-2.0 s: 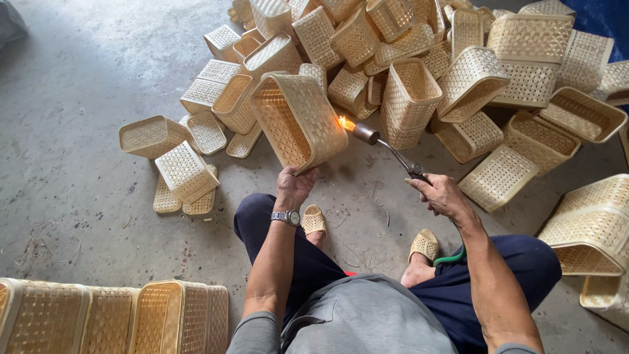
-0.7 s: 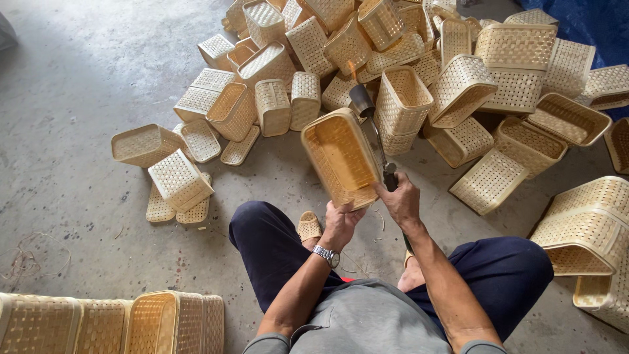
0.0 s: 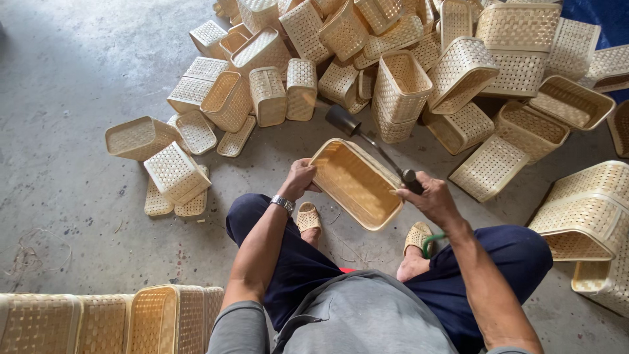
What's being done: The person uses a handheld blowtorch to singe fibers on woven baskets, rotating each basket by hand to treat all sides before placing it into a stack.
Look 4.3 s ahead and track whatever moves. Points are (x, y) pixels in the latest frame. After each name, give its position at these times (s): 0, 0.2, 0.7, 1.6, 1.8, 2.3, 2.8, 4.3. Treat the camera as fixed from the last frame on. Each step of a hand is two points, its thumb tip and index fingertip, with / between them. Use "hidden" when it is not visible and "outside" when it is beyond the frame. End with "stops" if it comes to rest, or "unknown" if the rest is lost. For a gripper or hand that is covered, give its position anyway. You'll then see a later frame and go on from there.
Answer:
handheld gas blowtorch: (382, 153) (409, 151) (394, 157) (404, 153) (401, 150) (401, 151) (406, 158) (398, 129)
rectangular woven bamboo basket: (357, 183) (338, 166) (316, 147) (304, 142) (305, 143) (309, 140) (313, 133) (374, 188)
left hand: (315, 168)/(324, 164) (295, 161)/(303, 153) (270, 158)/(257, 135) (270, 164)/(274, 158) (272, 164)/(275, 160) (281, 164)/(281, 163) (289, 167)/(292, 161) (350, 198)/(354, 199)
right hand: (401, 192)/(409, 187) (428, 187)/(428, 188) (425, 187)/(431, 197) (428, 184)/(433, 194) (423, 181)/(428, 191) (419, 183)/(423, 188) (423, 191)/(425, 198) (409, 163)/(412, 168)

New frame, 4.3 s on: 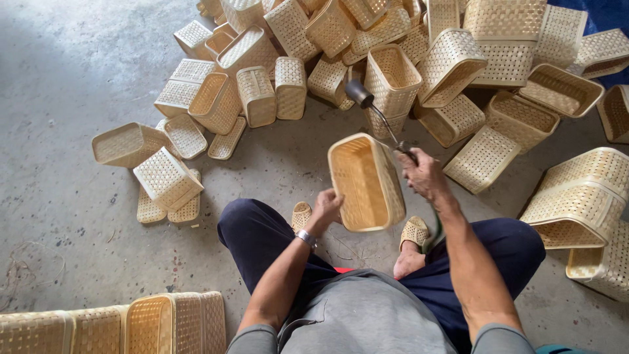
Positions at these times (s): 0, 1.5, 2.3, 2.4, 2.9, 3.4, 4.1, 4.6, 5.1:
handheld gas blowtorch: (385, 123) (371, 165) (322, 166) (323, 171) (375, 171) (370, 170) (380, 130) (383, 153) (379, 136)
rectangular woven bamboo basket: (366, 183) (292, 139) (321, 157) (320, 157) (272, 138) (265, 123) (270, 128) (269, 122) (279, 127)
left hand: (342, 194)/(346, 195) (288, 160)/(284, 155) (315, 177)/(312, 170) (313, 178)/(310, 169) (277, 159)/(280, 161) (254, 149)/(259, 147) (251, 153)/(260, 145) (250, 149)/(266, 140) (261, 154)/(272, 146)
right hand: (399, 157)/(402, 161) (394, 195)/(396, 190) (340, 189)/(346, 186) (341, 191)/(347, 190) (394, 204)/(391, 200) (395, 200)/(396, 209) (413, 162)/(417, 179) (413, 176)/(416, 190) (406, 162)/(404, 169)

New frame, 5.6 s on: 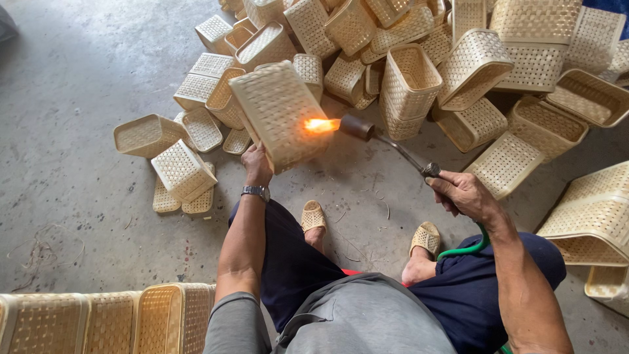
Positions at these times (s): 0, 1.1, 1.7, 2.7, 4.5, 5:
handheld gas blowtorch: (401, 149) (391, 134) (409, 127) hidden hidden hidden
rectangular woven bamboo basket: (281, 115) (363, 169) (333, 164) (91, 351) (108, 333) (108, 333)
left hand: (264, 139)/(268, 136) (347, 181)/(344, 164) (356, 193)/(357, 181) (136, 283)/(111, 291) (179, 187)/(155, 200) (172, 186)/(158, 198)
right hand: (432, 182)/(435, 197) (395, 180)/(407, 177) (409, 157)/(417, 162) (397, 162)/(402, 169) unknown

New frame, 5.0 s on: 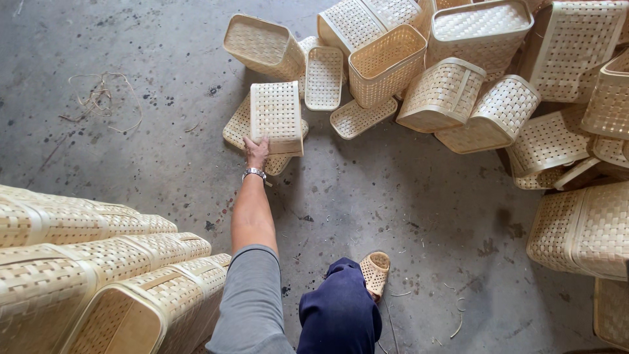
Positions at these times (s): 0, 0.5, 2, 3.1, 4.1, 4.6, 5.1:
handheld gas blowtorch: hidden (616, 329) outside outside outside outside outside
rectangular woven bamboo basket: (276, 118) (320, 183) (455, 251) (437, 253) (447, 179) (458, 173) (462, 146)
left hand: (269, 133)/(247, 134) (311, 201)/(309, 204) (421, 204)/(395, 219) (404, 197)/(396, 210) (398, 193)/(426, 193) (402, 194)/(436, 190) (404, 189)/(438, 186)

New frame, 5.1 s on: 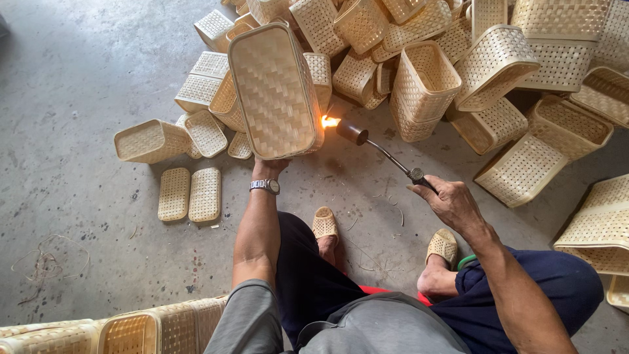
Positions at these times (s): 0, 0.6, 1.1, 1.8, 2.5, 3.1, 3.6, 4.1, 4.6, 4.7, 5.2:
handheld gas blowtorch: (391, 158) (381, 164) (386, 156) (405, 115) (402, 160) (421, 109) (406, 111) (396, 164) (386, 138) (379, 137) (401, 126)
rectangular woven bamboo basket: (275, 90) (262, 88) (280, 93) (310, 111) (304, 106) (316, 113) (313, 117) (300, 113) (308, 107) (315, 109) (319, 108)
left hand: (263, 127)/(281, 116) (260, 126)/(272, 119) (250, 131)/(259, 123) (265, 122)/(273, 135) (264, 122)/(276, 132) (268, 121)/(272, 139) (270, 120)/(277, 137) (269, 130)/(277, 133) (288, 127)/(291, 132) (298, 130)/(299, 131) (309, 134)/(304, 129)
right hand: (413, 190)/(419, 187) (407, 195)/(410, 190) (411, 189)/(412, 182) (424, 150)/(428, 146) (429, 189)/(429, 189) (446, 141)/(449, 151) (439, 144)/(439, 151) (429, 188)/(430, 190) (408, 169)/(416, 168) (406, 168)/(415, 167) (420, 158)/(436, 162)

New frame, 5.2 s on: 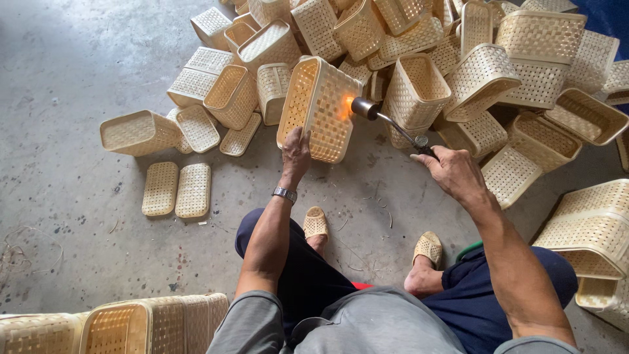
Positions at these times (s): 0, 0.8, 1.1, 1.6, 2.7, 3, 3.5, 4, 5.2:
handheld gas blowtorch: (398, 128) (446, 111) (453, 134) (398, 158) (470, 131) (457, 135) (471, 129) (413, 168) (423, 153)
rectangular woven bamboo basket: (318, 109) (339, 124) (335, 130) (322, 128) (404, 211) (407, 212) (365, 168) (318, 143) (322, 144)
left hand: (307, 133)/(302, 129) (304, 141)/(302, 137) (308, 143)/(307, 139) (306, 143)/(306, 142) (354, 223)/(343, 196) (357, 220)/(339, 180) (313, 172)/(314, 151) (277, 160)/(269, 133) (281, 166)/(288, 157)
right hand: (415, 159)/(429, 164) (481, 136)/(482, 151) (483, 156)/(485, 169) (426, 184)/(430, 188) (458, 193)/(459, 178) (456, 196)/(457, 181) (480, 175)/(485, 177) (443, 196)/(450, 189) (456, 189)/(455, 176)

